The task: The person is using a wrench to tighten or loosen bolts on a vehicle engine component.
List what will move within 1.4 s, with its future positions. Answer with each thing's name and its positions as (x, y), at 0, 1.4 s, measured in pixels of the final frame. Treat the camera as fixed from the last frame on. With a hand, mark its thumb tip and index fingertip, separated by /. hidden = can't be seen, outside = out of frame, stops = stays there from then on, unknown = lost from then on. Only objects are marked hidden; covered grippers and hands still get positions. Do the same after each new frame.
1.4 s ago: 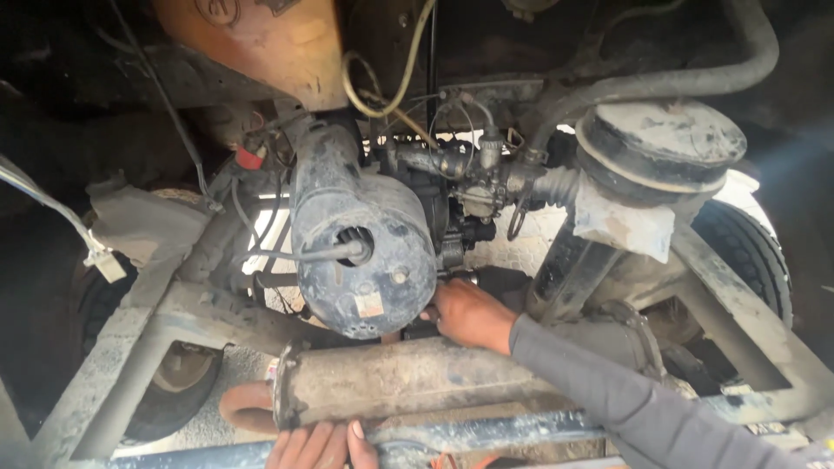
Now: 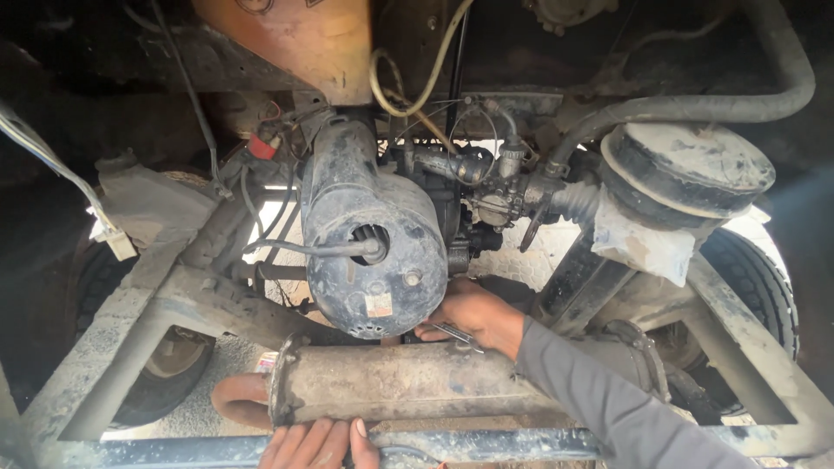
silver metal wrench: (453, 334) (451, 307)
right hand: (424, 312)/(416, 306) (439, 300)/(425, 306)

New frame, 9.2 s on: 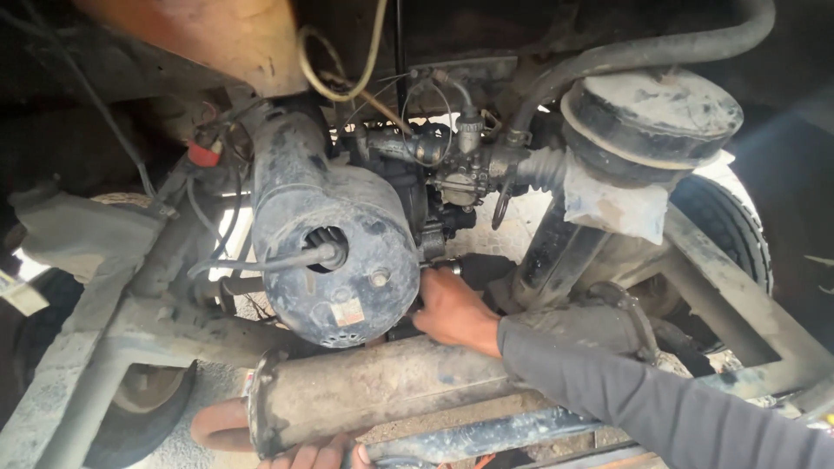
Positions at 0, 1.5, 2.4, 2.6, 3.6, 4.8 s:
right hand: (413, 309)/(418, 288) (408, 313)/(411, 305) (395, 336)/(399, 319) (382, 329)/(379, 311) (420, 306)/(419, 309) (413, 309)/(409, 297)

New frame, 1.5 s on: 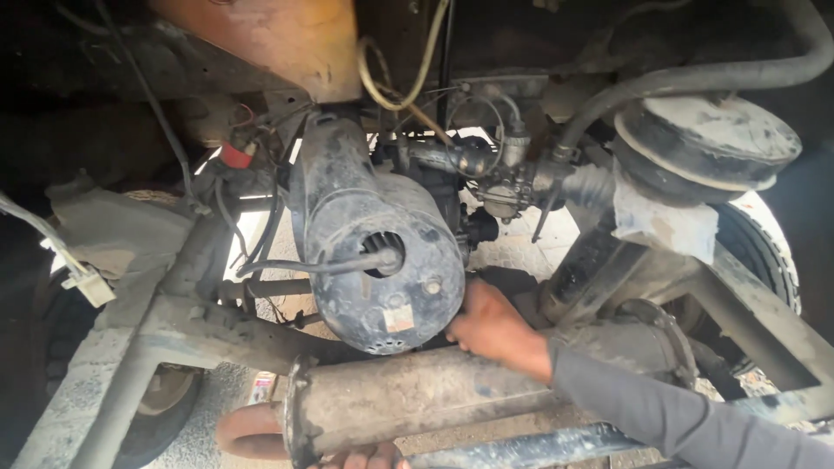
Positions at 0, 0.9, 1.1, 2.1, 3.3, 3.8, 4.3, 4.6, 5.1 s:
left hand: (398, 455)/(380, 440) (393, 464)/outside outside (394, 457)/(380, 463) outside unknown
right hand: (449, 319)/(451, 312) (439, 342)/(443, 325) (428, 334)/(424, 316) (462, 313)/(458, 317) (453, 316)/(448, 304) (459, 290)/(457, 276) (444, 308)/(442, 317) (433, 314)/(425, 328) (448, 327)/(438, 326)

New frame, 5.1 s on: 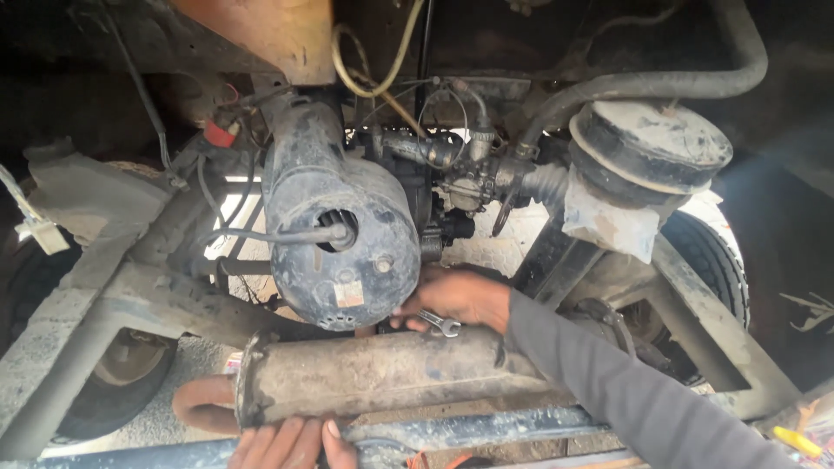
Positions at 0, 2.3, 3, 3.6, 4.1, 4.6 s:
silver metal wrench: (430, 318) hidden hidden hidden (412, 315) (397, 322)
right hand: (401, 307)/(393, 307) (401, 305)/(401, 288) (419, 269)/(402, 243) (428, 270)/(422, 259) (397, 284)/(387, 293) (395, 286)/(379, 300)

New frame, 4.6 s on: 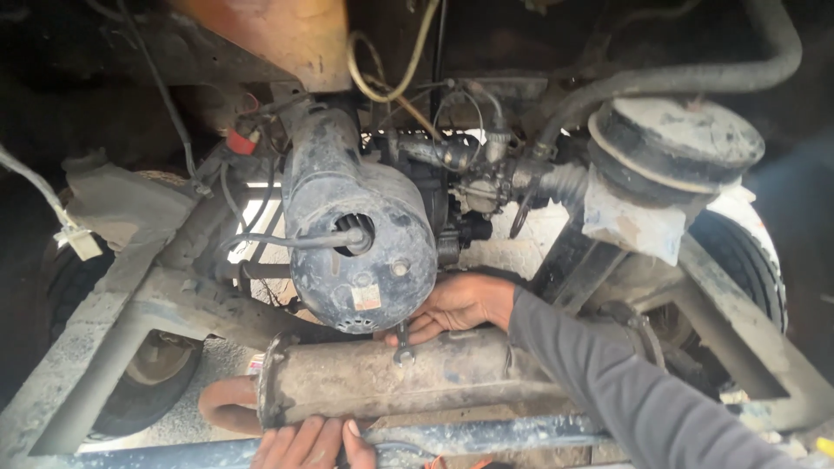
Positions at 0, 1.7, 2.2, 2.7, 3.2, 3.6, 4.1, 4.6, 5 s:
silver metal wrench: (403, 337) hidden hidden hidden hidden (415, 339) (433, 314) hidden hidden
left hand: (344, 426)/(335, 422) (339, 439)/(326, 430) (308, 440)/(300, 418) (288, 460)/(284, 438) (294, 450)/(289, 429) (302, 445)/(298, 425) (338, 447)/(330, 431) (301, 340)/(295, 331) (321, 317)/(329, 311)
right hand: (400, 301)/(384, 314) (348, 359)/(377, 354) (362, 364)/(378, 353) (379, 337)/(385, 327) (362, 343)/(382, 328) (402, 332)/(415, 325) (429, 316)/(441, 308) (431, 318)/(439, 311) (422, 323)/(428, 307)

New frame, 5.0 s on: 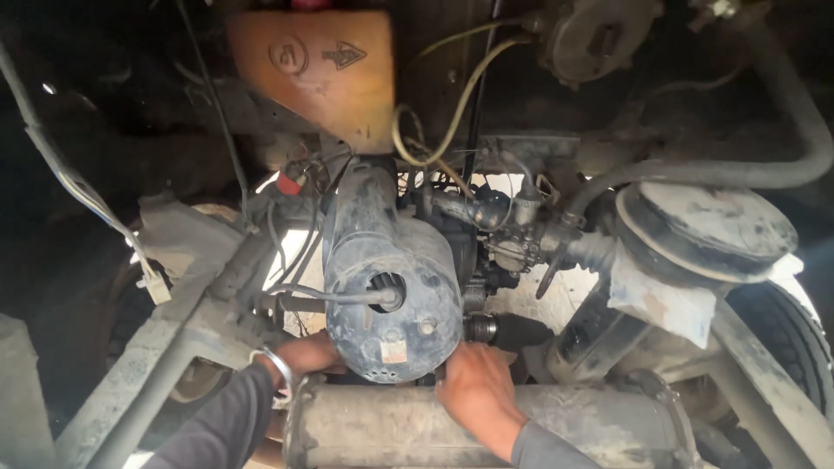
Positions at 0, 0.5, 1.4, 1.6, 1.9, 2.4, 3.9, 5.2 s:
left hand: (353, 352)/(361, 347) (359, 325)/(370, 317) (349, 340)/(361, 332) (354, 332)/(366, 319) (352, 331)/(366, 327) (349, 338)/(360, 338) (346, 350)/(354, 355) (349, 346)/(355, 349)
right hand: (448, 372)/(455, 357) (448, 361)/(459, 347) (437, 353)/(455, 334) (428, 354)/(443, 344) (418, 358)/(435, 353) (414, 363)/(429, 360) (466, 355)/(455, 334) (424, 367)/(413, 370)

